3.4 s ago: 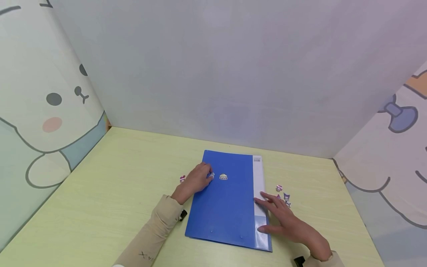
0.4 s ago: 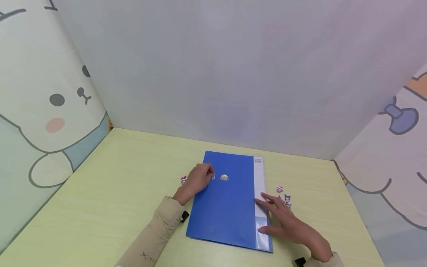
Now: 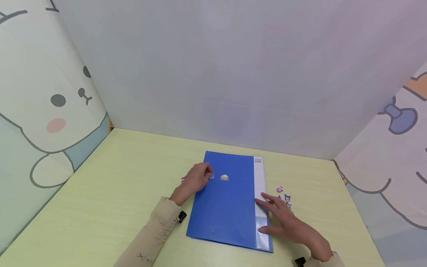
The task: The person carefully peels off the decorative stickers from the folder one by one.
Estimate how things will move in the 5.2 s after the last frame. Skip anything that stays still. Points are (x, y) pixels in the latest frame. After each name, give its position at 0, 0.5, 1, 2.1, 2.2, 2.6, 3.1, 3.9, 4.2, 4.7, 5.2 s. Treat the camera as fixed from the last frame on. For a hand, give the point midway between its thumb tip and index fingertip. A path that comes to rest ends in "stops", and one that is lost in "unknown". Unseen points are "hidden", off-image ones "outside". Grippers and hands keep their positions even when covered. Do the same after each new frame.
small purple character sticker: (211, 177) (207, 176) (200, 175) (184, 174) (182, 175) (179, 179) (177, 179) hidden hidden hidden hidden
left hand: (211, 176) (206, 175) (199, 174) (183, 174) (181, 175) (177, 176) (176, 178) (180, 176) (183, 175) (190, 174) (198, 173)

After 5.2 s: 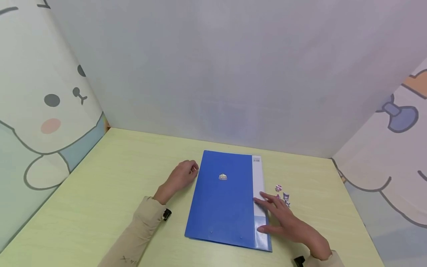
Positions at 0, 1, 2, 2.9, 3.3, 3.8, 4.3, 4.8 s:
left hand: (196, 173) (210, 175) (222, 179) stops

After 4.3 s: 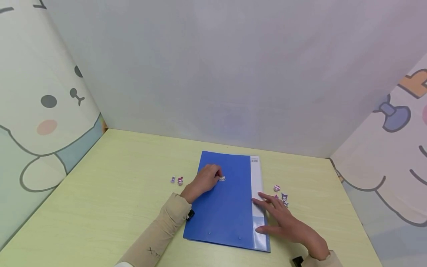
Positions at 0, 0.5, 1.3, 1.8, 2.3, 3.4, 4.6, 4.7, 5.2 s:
white and yellow character sticker: (222, 179) (222, 179) (223, 179) (221, 180) (217, 180) (206, 182) (192, 186) (191, 186) (185, 188)
left hand: (221, 179) (221, 178) (221, 179) (220, 180) (217, 180) (206, 184) (192, 187) (190, 187) (183, 189)

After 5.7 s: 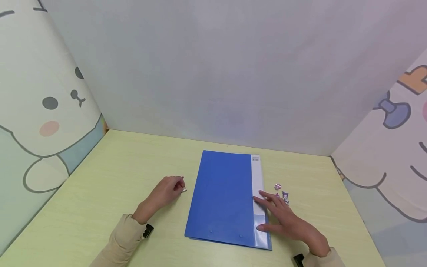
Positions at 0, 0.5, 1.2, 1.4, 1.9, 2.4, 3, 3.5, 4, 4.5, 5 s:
blue folder: (230, 197) (230, 197) (230, 197) (230, 197) (230, 197) (230, 197) (229, 198) (230, 197) (235, 197) (237, 195) (237, 193)
left hand: (182, 191) (181, 191) (185, 192) (189, 193) (199, 198) (207, 209) (209, 211) (210, 212) (217, 208) (223, 202) (230, 199)
right hand: (257, 216) (257, 217) (257, 215) (258, 215) (263, 211) (267, 204) (264, 201) (265, 204) (272, 200) (271, 191) (266, 186)

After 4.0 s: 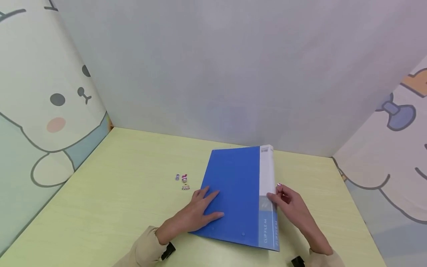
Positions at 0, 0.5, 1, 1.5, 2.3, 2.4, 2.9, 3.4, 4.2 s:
blue folder: (238, 195) (240, 194) (241, 191) (239, 188) (239, 188) (238, 188) (235, 185) (236, 186) (234, 192)
left hand: (220, 205) (226, 200) (233, 197) (237, 196) (237, 194) (237, 193) (235, 191) (223, 186) (213, 189)
right hand: (274, 199) (274, 190) (270, 185) (268, 176) (257, 181) (253, 181) (237, 190) (229, 195) (218, 203)

